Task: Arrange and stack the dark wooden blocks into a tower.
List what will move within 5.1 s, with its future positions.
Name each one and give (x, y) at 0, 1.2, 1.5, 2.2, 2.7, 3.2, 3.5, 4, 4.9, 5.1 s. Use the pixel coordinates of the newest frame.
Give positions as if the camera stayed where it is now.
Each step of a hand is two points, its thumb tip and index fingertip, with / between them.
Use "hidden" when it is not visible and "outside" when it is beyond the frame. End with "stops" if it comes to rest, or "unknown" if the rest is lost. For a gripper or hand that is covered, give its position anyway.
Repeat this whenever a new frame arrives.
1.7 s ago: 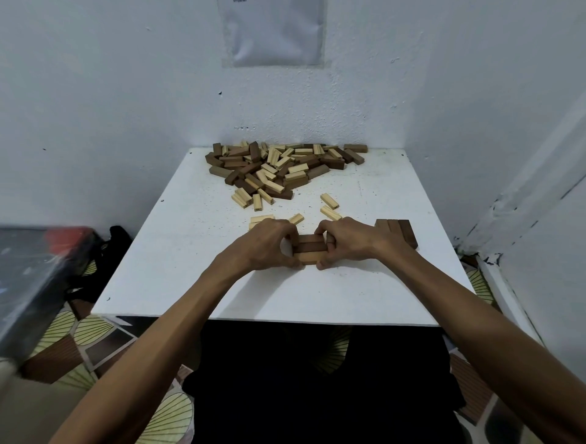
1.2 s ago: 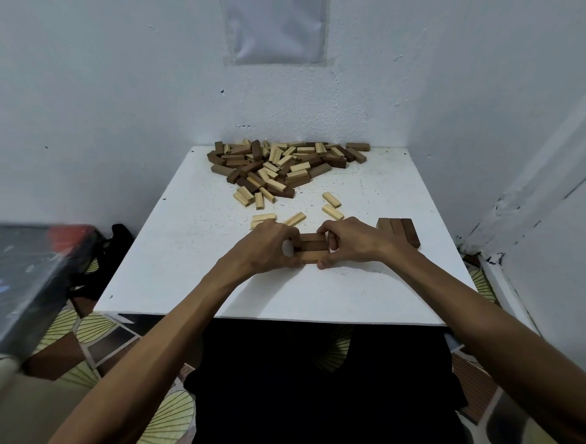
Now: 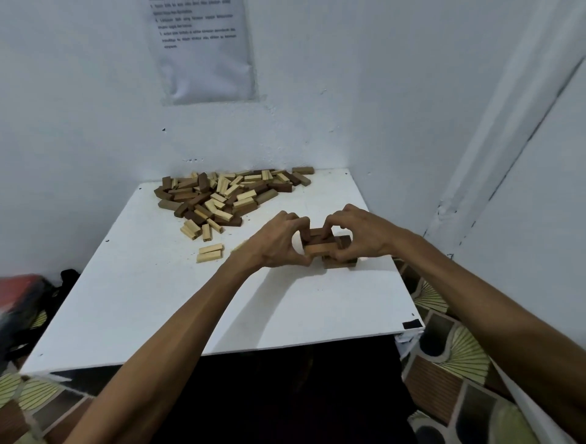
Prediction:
row of three dark wooden blocks: (320, 243) (339, 247) stops
pair of brown wooden blocks: (257, 187) (257, 187) (257, 187) (257, 187) (257, 187) (257, 187) (257, 187) (257, 187) (267, 191) (270, 192)
reddish dark wooden block: (280, 186) (280, 186) (280, 186) (280, 186) (280, 186) (280, 186) (280, 186) (280, 186) (284, 191) (291, 191)
left hand: (313, 262)/(306, 241) (335, 263)/(325, 243) (335, 264)/(326, 240) (338, 263)/(327, 228) (337, 262)/(327, 225) (337, 262)/(327, 227) (338, 262)/(327, 225) (295, 226)/(295, 214) (276, 190)/(268, 187) (272, 193)/(274, 187)
right hand: (333, 255)/(327, 238) (351, 260)/(343, 240) (351, 260)/(343, 240) (350, 259)/(340, 230) (352, 260)/(341, 229) (351, 260)/(341, 230) (347, 258)/(339, 222) (320, 223)/(317, 210) (288, 193)/(290, 188) (294, 190)/(296, 187)

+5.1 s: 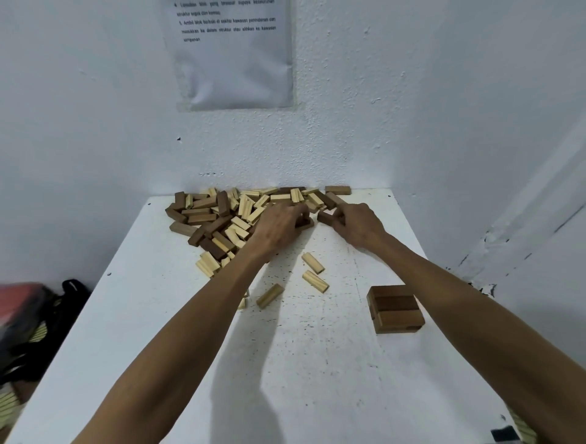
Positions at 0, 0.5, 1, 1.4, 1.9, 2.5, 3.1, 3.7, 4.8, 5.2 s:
pair of brown wooden blocks: (302, 220) (316, 223) (320, 236) (321, 229) (283, 320) (272, 364) (278, 375) (287, 366) (398, 315) (402, 311)
reddish dark wooden block: (327, 219) (343, 230) (343, 237) (355, 233) (326, 333) (308, 385) (302, 376) (311, 367) (426, 319) (428, 314)
left hand: (305, 222)/(306, 214) (309, 223)/(313, 220) (319, 236)/(315, 231) (316, 235)/(318, 216) (285, 319)/(286, 309) (252, 376)/(277, 320) (279, 383)/(286, 332) (293, 372)/(291, 338) (396, 323)/(387, 302) (405, 324)/(389, 276)
right hand: (331, 219)/(333, 214) (348, 233)/(349, 229) (335, 233)/(348, 229) (360, 237)/(363, 227) (338, 325)/(332, 302) (294, 397)/(320, 334) (292, 392)/(294, 333) (304, 370)/(301, 344) (404, 321)/(399, 296) (409, 320)/(399, 275)

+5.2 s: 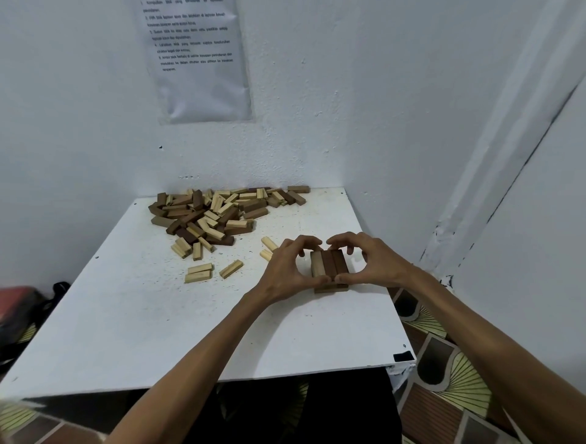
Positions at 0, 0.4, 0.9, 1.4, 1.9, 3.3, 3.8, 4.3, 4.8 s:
left hand: (329, 277)/(321, 244) (331, 276)/(321, 243) (329, 279)/(321, 246) (327, 290)/(312, 243) (324, 278)/(315, 245) (328, 285)/(313, 244) (283, 256)/(284, 244) (222, 254)/(232, 244) (210, 244)/(215, 235)
right hand: (336, 277)/(329, 243) (337, 275)/(331, 239) (336, 278)/(329, 242) (336, 289)/(330, 242) (336, 278)/(329, 245) (334, 285)/(330, 238) (308, 260)/(303, 241) (242, 258)/(241, 242) (246, 234)/(235, 222)

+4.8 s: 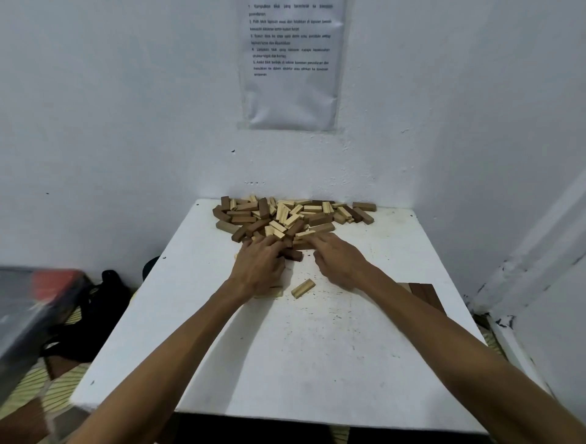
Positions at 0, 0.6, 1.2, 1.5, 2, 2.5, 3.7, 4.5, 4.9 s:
dark brown wooden block: (292, 255) (288, 265) (281, 282) (289, 311) (298, 297) (313, 304) stops
pair of medium brown wooden blocks: (304, 244) (306, 250) (312, 284) (309, 320) (312, 318) (316, 316) (311, 315) stops
left hand: (280, 258)/(284, 248) (283, 267)/(275, 260) (277, 286)/(272, 280) (279, 316)/(277, 313) (286, 300)/(291, 300) (311, 335)/(309, 283) (304, 328)/(300, 302) stops
right hand: (319, 252)/(306, 237) (314, 252)/(314, 244) (313, 291)/(320, 280) (320, 329)/(315, 315) (322, 332)/(318, 315) (320, 328)/(327, 290) (319, 331)/(320, 299) stops

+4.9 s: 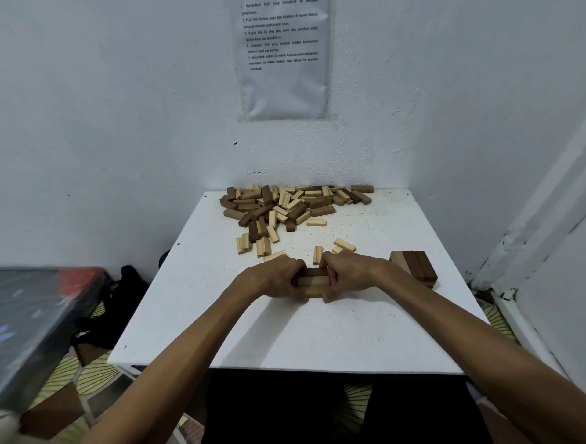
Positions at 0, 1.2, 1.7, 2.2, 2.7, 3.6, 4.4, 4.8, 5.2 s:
dark brown wooden block: (314, 272) (316, 272) (317, 267) (381, 246) (414, 250) stops
pair of medium brown wooden blocks: (314, 286) (316, 286) (321, 281) (386, 258) (420, 265) stops
left hand: (307, 298)/(302, 276) (308, 297)/(305, 281) (312, 291)/(309, 273) (372, 269)/(371, 251) (407, 273)/(404, 255) (406, 275)/(406, 255) (405, 281)/(400, 251) (404, 280)/(399, 248) (409, 284)/(400, 242)
right hand: (323, 301)/(325, 273) (322, 300)/(324, 269) (329, 291)/(324, 271) (392, 265)/(385, 247) (430, 273)/(421, 256) (430, 274)/(420, 254) (427, 274)/(413, 238) (427, 275)/(412, 241) (425, 281)/(409, 233)

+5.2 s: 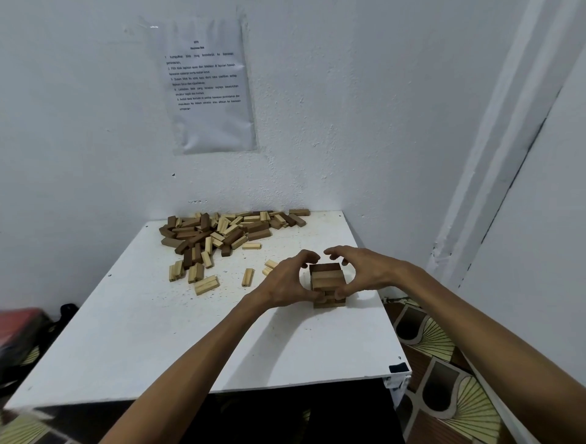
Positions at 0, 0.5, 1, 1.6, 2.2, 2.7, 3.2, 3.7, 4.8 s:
left hand: (323, 298)/(316, 260) (331, 276)/(311, 254) (296, 247)/(301, 250) (308, 258)/(319, 253) (305, 254)/(321, 255) (325, 294)/(316, 262) (322, 291)/(315, 259) (300, 249)/(306, 251) (307, 258)/(322, 257)
right hand: (336, 294)/(326, 251) (332, 286)/(330, 251) (357, 250)/(335, 254) (351, 254)/(328, 253) (356, 251)/(330, 255) (334, 291)/(333, 261) (335, 292)/(334, 258) (349, 250)/(334, 251) (350, 252)/(325, 255)

